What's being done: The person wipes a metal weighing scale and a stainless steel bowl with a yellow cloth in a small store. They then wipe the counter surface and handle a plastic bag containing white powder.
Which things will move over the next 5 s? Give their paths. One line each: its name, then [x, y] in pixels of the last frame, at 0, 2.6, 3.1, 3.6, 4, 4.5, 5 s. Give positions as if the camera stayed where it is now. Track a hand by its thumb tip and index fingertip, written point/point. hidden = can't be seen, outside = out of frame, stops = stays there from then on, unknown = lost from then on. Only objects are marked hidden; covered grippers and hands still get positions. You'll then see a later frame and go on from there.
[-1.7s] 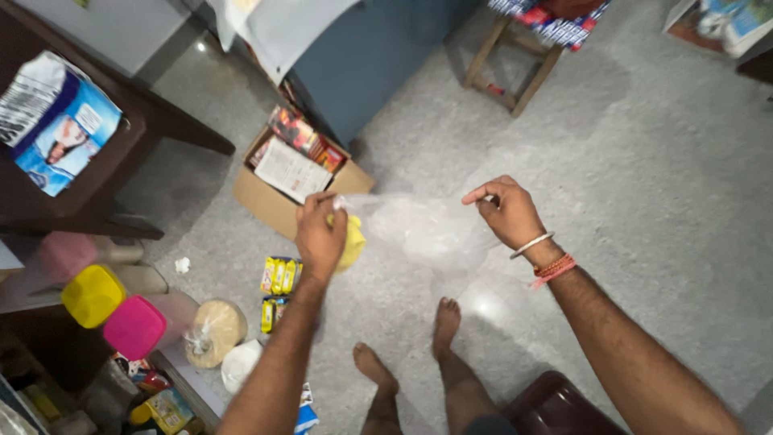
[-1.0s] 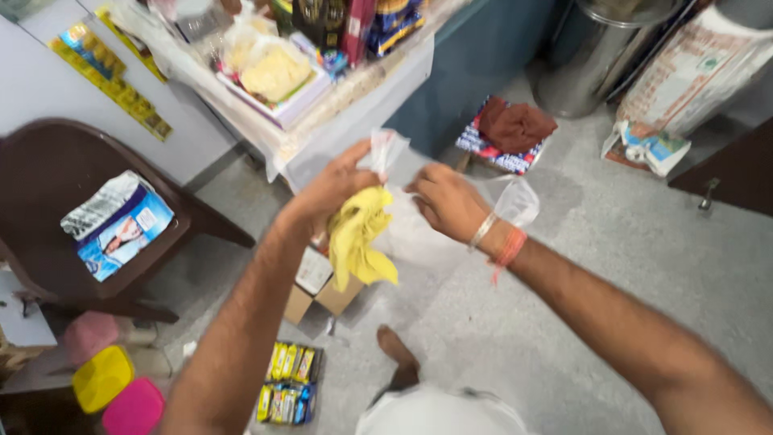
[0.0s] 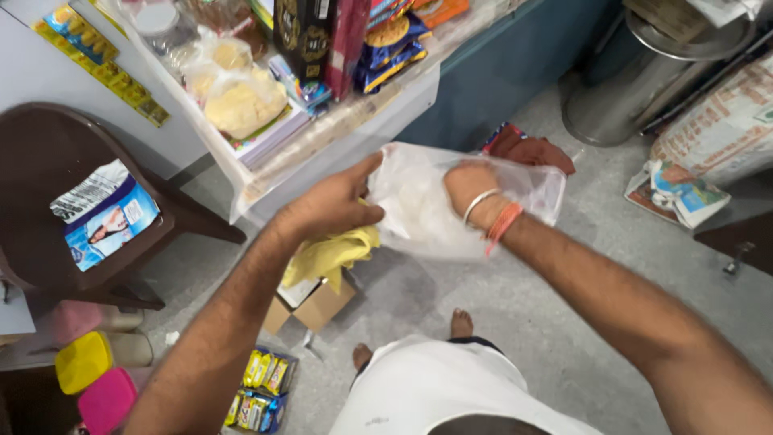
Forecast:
yellow cloth: [331, 254] outside outside outside outside outside outside
translucent white plastic bag: [429, 203] outside outside outside outside outside outside
left hand: [379, 216]/[379, 154] outside unknown
right hand: [451, 193]/[453, 186] outside unknown

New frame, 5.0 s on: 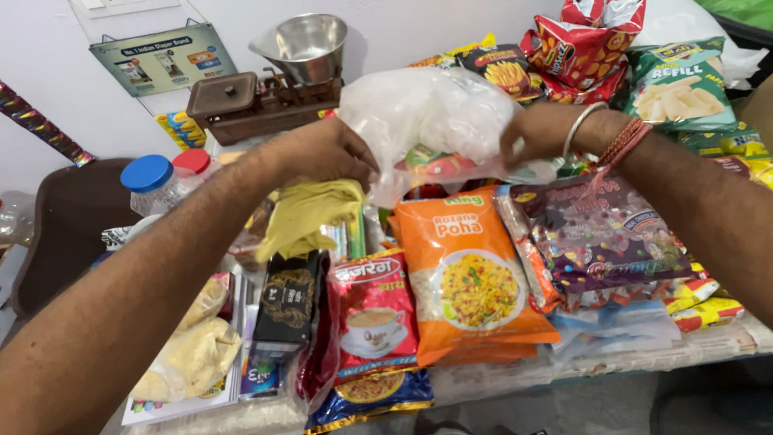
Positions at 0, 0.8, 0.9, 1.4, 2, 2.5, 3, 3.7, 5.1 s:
yellow cloth: [308, 215] [355, 183] [343, 193] [294, 191] [222, 177] [239, 156] [423, 138] [573, 197] outside
translucent white plastic bag: [431, 124] [448, 118] [441, 126] [416, 129] [434, 127] [439, 131] [441, 217] stops
left hand: [370, 174]/[371, 170] [369, 129]/[370, 113] [365, 148]/[370, 132] [325, 164]/[333, 141] [247, 118]/[251, 105] [230, 81]/[232, 76] [388, 111]/[396, 96] [527, 227]/[549, 152] outside
right hand: [510, 157]/[506, 147] [515, 78]/[499, 72] [500, 126]/[491, 120] [441, 153]/[452, 118] [399, 193]/[403, 126] [326, 135]/[343, 93] [420, 124]/[428, 93] [593, 204]/[605, 170] outside

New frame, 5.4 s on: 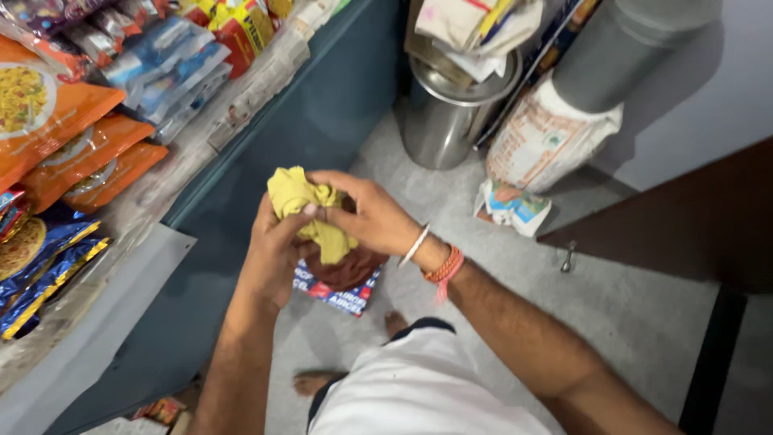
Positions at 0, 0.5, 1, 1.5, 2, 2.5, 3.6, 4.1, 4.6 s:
yellow cloth: [308, 209] [304, 235] [353, 263] [433, 227] [420, 232] [329, 377] outside outside outside
left hand: [309, 210]/[302, 180] [301, 234]/[291, 202] [353, 255]/[350, 232] [434, 204]/[429, 196] [407, 218]/[397, 208] [285, 386]/[289, 350] outside outside outside
right hand: [318, 211]/[308, 175] [314, 240]/[298, 198] [363, 272]/[358, 224] [436, 239]/[435, 195] [432, 232]/[410, 204] [349, 365]/[321, 346] outside outside outside

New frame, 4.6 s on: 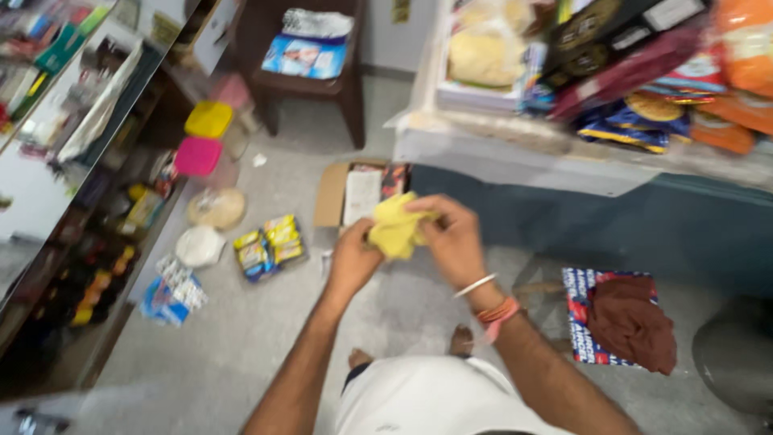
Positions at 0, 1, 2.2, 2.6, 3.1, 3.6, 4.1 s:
yellow cloth: [396, 226] [430, 235] [294, 196] [224, 214] [197, 233] [146, 182] [160, 160]
left hand: [385, 242]/[383, 222] [434, 248]/[426, 250] [299, 207]/[289, 191] [233, 226]/[226, 212] [181, 229]/[200, 227] [127, 180]/[145, 178] [144, 157]/[156, 153]
right hand: [428, 223]/[414, 208] [435, 218]/[429, 214] [292, 191]/[287, 180] [218, 204]/[212, 193] [194, 236]/[193, 218] [144, 185]/[144, 170] [158, 159]/[159, 144]

